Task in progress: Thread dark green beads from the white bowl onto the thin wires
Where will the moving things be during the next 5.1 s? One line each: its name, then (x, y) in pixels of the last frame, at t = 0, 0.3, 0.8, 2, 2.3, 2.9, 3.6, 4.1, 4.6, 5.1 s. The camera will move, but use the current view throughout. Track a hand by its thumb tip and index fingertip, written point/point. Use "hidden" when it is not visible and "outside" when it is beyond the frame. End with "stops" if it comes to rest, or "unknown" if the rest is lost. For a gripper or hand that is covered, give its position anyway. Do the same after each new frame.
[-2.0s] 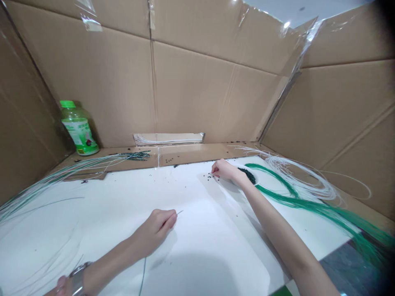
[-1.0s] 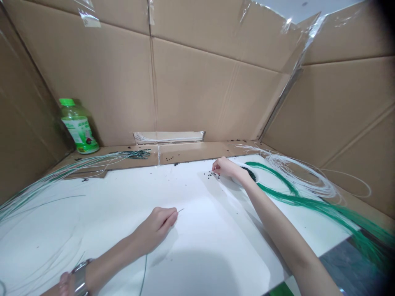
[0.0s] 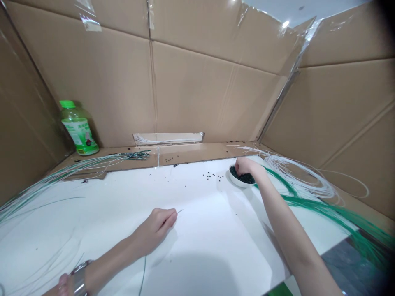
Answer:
thin green wire: (144, 267) (145, 267) (144, 268) (144, 270) (144, 270) (156, 282) (214, 294) outside outside (224, 295)
left hand: (174, 213)/(164, 228) (174, 214)/(164, 228) (174, 213)/(164, 228) (175, 213)/(163, 227) (175, 213)/(164, 228) (180, 206)/(172, 229) (223, 221)/(220, 222) (223, 223)/(222, 231) stops
right hand: (233, 171)/(234, 168) (235, 170)/(236, 169) (235, 170)/(236, 169) (212, 177)/(211, 173) (210, 176)/(210, 174) (191, 208)/(186, 209) (222, 222)/(220, 229) (219, 227)/(219, 236) (218, 227)/(217, 237) (219, 226)/(218, 230)

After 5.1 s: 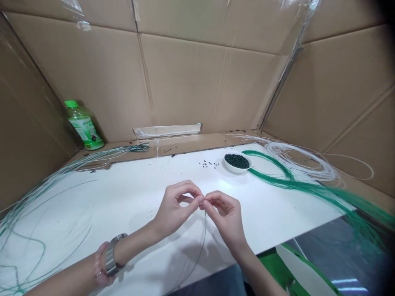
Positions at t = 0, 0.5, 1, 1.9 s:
thin green wire: (201, 252) (228, 239) (227, 235) (182, 182)
left hand: (205, 198)/(203, 205) (205, 167)/(205, 163) (208, 157)/(208, 156) (160, 142)/(159, 142)
right hand: (202, 201)/(202, 205) (226, 199)/(226, 205) (230, 187)/(231, 191) (175, 140)/(173, 146)

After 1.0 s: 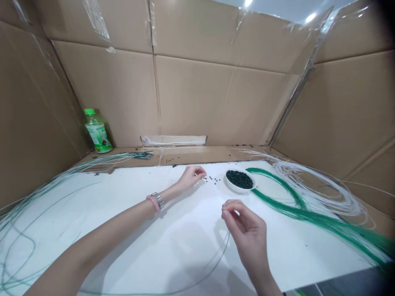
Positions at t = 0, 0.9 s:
thin green wire: (213, 270) (157, 206)
left hand: (208, 172)/(208, 170) (144, 159)/(144, 159)
right hand: (223, 210)/(224, 216) (161, 158)/(157, 164)

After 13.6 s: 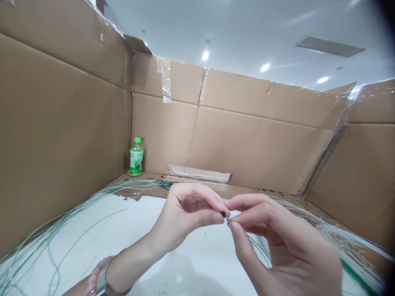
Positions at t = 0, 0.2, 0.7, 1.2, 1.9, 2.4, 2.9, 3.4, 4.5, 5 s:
thin green wire: (262, 250) (262, 249) (260, 247) (258, 245) (259, 245) (260, 245) (260, 245) (262, 245) (256, 243) (261, 241)
left hand: (228, 218)/(223, 211) (232, 222)/(224, 216) (231, 221)/(227, 214) (226, 222)/(228, 218) (227, 223)/(230, 220) (240, 213)/(236, 202) (228, 217)/(230, 220) (222, 216)/(228, 222) (224, 215)/(227, 219) (222, 213)/(228, 214)
right hand: (234, 223)/(236, 239) (232, 222)/(234, 234) (233, 220)/(233, 234) (232, 222)/(233, 234) (233, 226)/(232, 231) (235, 226)/(235, 233) (234, 225)/(234, 233) (238, 223)/(232, 229) (232, 221)/(229, 230) (232, 218)/(234, 227)

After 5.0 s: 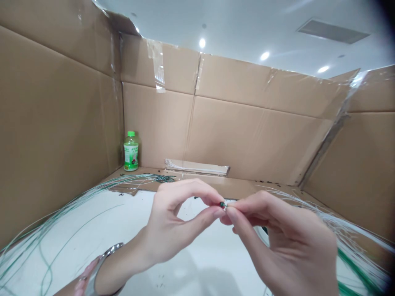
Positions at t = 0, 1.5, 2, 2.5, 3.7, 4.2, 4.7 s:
thin green wire: (262, 238) (257, 235) (258, 277) (253, 274) outside outside outside
dark green bead: (222, 205) (222, 207) (222, 205) (220, 204) (257, 290) outside outside
left hand: (219, 208)/(225, 210) (214, 206)/(223, 210) (215, 209)/(221, 211) (214, 203)/(225, 210) (237, 217)/(235, 218) (229, 213)/(231, 216) (226, 209)/(229, 209)
right hand: (230, 214)/(232, 224) (231, 211)/(230, 219) (228, 209)/(227, 219) (221, 207)/(226, 204) (241, 227)/(244, 232) (247, 231)/(247, 235) (247, 234)/(247, 235)

